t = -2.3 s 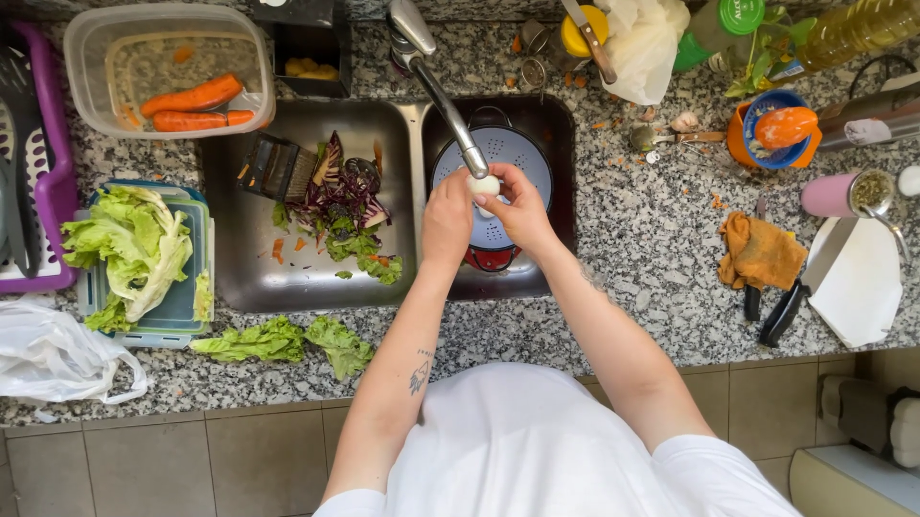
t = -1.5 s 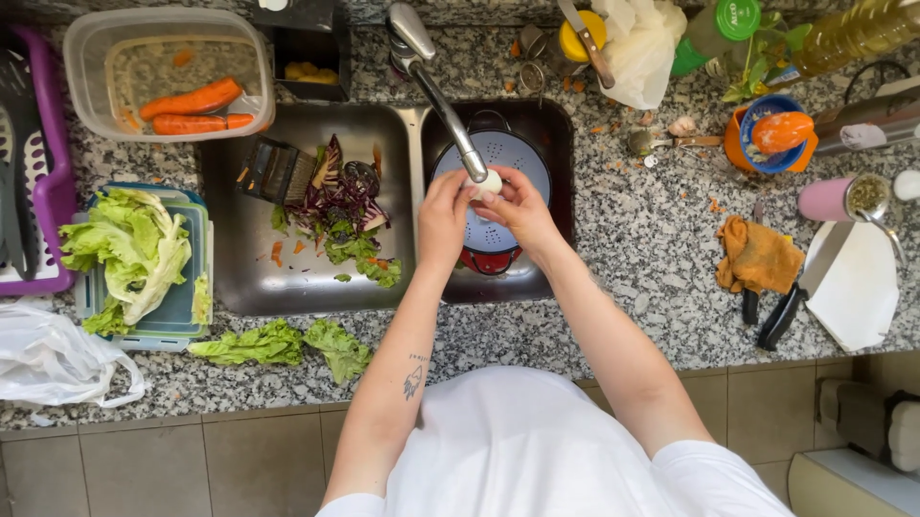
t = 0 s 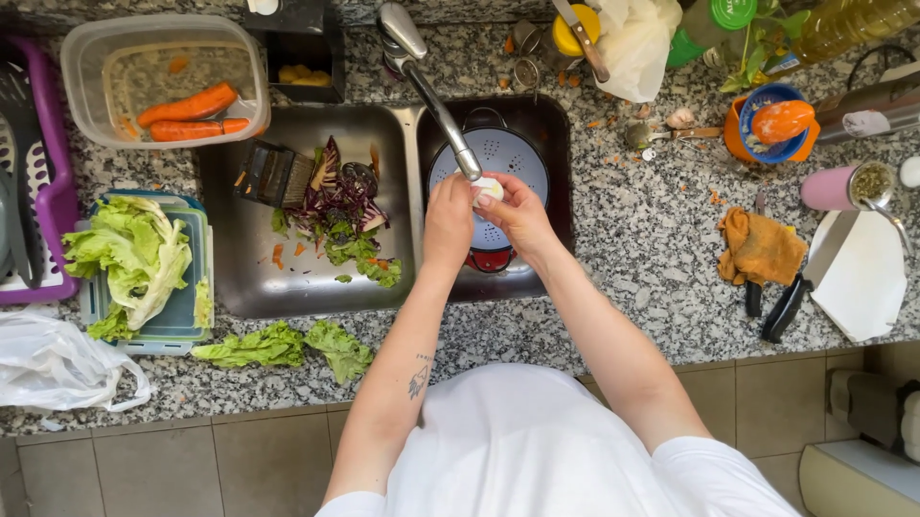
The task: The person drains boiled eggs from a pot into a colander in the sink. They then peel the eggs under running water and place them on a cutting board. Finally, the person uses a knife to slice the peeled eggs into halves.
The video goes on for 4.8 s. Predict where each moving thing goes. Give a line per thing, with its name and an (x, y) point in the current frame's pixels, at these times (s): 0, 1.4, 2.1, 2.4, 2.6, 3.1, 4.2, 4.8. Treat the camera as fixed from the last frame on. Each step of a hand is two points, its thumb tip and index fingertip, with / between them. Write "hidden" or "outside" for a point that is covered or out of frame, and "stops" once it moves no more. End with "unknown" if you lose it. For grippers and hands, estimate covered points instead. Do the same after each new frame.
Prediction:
peeled boiled egg: (487, 190) (488, 183) (488, 184) (488, 187) (487, 189) (504, 203) (520, 205) (465, 188)
left hand: (477, 187)/(472, 181) (485, 201)/(473, 181) (476, 195)/(478, 179) (468, 188)/(470, 178) (476, 190)/(470, 180) (497, 209)/(498, 188) (458, 213)/(463, 185) (448, 177)/(455, 166)
right hand: (480, 199)/(484, 175) (493, 188)/(492, 168) (487, 188)/(486, 169) (483, 199)/(489, 171) (475, 210)/(491, 169) (492, 229)/(504, 182) (506, 227)/(525, 184) (454, 209)/(466, 167)

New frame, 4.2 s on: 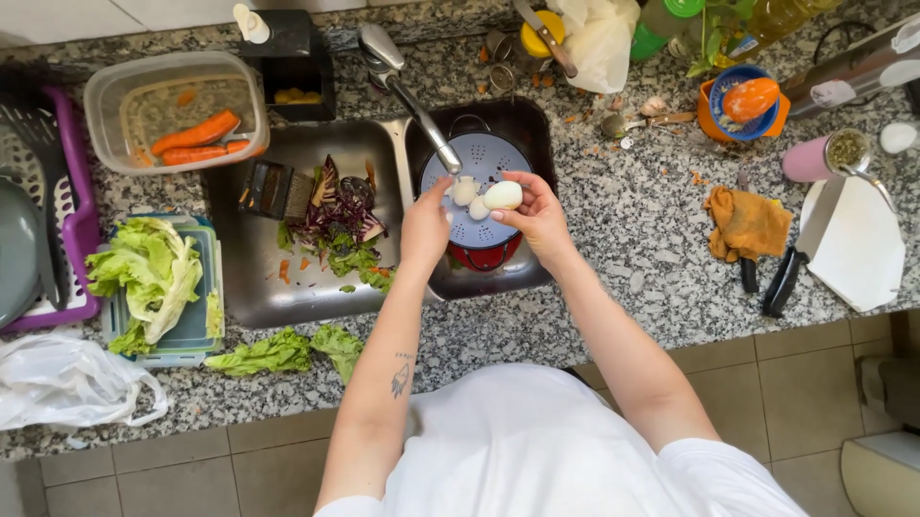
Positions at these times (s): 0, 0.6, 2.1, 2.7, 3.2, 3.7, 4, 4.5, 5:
peeled boiled egg: (503, 195) (451, 186) (396, 253) (478, 231) (607, 258) (745, 255) (742, 248) stops
large black-handled knife: (802, 246) (802, 246) (802, 246) (819, 245) (859, 271) (738, 231) (762, 270) (739, 245) (786, 348)
left hand: (446, 209)/(449, 183) (435, 176)/(441, 167) (389, 259)/(389, 240) (474, 231)/(472, 215) (613, 263)/(598, 242) (752, 256)/(746, 239) stops
right hand: (491, 217)/(506, 176) (443, 206)/(451, 166) (501, 174)/(485, 149) (793, 285)/(812, 289) (852, 324)/(883, 300) (756, 290)/(764, 263) (782, 330)/(794, 301) (771, 287)/(773, 276) (838, 386)/(827, 376)

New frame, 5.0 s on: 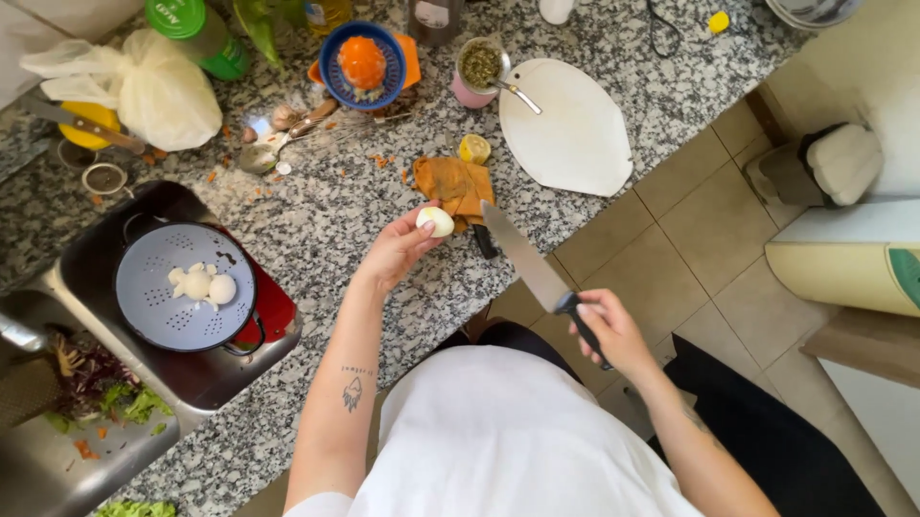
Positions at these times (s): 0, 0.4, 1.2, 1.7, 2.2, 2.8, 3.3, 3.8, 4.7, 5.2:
peeled boiled egg: (434, 221) (524, 185) (564, 120) (556, 122) (552, 124) (558, 120) (562, 122) (561, 130) stops
large black-handled knife: (543, 281) (687, 225) (682, 87) (672, 82) (665, 84) (653, 87) (652, 90) (668, 83) (698, 81) (701, 77)
left hand: (434, 224)/(437, 203) (545, 200)/(530, 163) (581, 124)/(587, 92) (572, 129)/(576, 98) (570, 131)/(572, 101) (576, 126)/(580, 96) (597, 119)/(584, 75) (587, 136)/(564, 63) (580, 128)/(583, 130) (584, 124)/(587, 124)
right hand: (585, 304)/(580, 295) (686, 270)/(685, 257) (720, 109)/(694, 102) (705, 103)/(679, 95) (699, 102)/(672, 96) (691, 98)/(660, 95) (692, 98)/(660, 94) (704, 98)/(678, 89) (734, 101)/(716, 80) (738, 96)/(719, 77)

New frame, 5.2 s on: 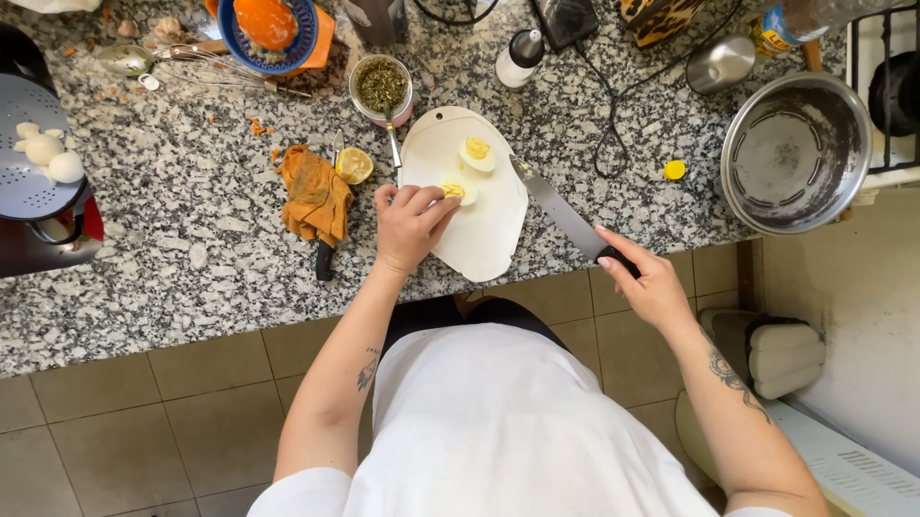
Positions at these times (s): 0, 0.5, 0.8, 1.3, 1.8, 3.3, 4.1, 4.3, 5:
large black-handled knife: (572, 221) (534, 248) (412, 254) (165, 224) (198, 239) (564, 151) stops
orange cloth: (315, 194) (309, 198) (231, 208) (127, 223) (143, 225) (158, 173) stops
left hand: (452, 202)/(452, 204) (314, 210)/(282, 180) (236, 209)/(210, 198) (119, 232)/(116, 213) (120, 237)/(128, 206) (328, 412)/(331, 413) (384, 431)/(410, 437) (383, 398)/(406, 396) (382, 372)/(381, 358)
right hand: (606, 259)/(598, 230) (573, 284)/(563, 256) (441, 306)/(424, 277) (196, 283)/(143, 263) (187, 286)/(185, 259) (531, 222)/(547, 231) (445, 295)/(434, 276) (464, 310)/(455, 289) (500, 346)/(503, 336)

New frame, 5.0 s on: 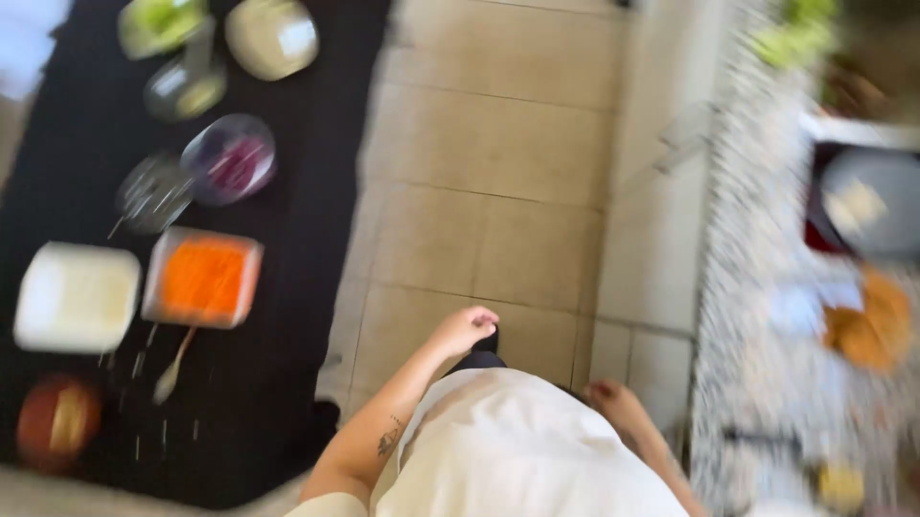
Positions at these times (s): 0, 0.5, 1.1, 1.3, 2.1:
boiled egg half: (723, 245) (723, 245) (723, 244) (719, 243) (733, 261)
left hand: (494, 333)/(497, 322) (560, 300)/(548, 268) (677, 276)/(706, 247) (678, 272)/(698, 251) (679, 266)/(684, 239)
right hand: (585, 397)/(585, 393) (668, 321)/(689, 296) (719, 264)/(731, 225) (720, 260)/(729, 228) (731, 274)/(736, 243)

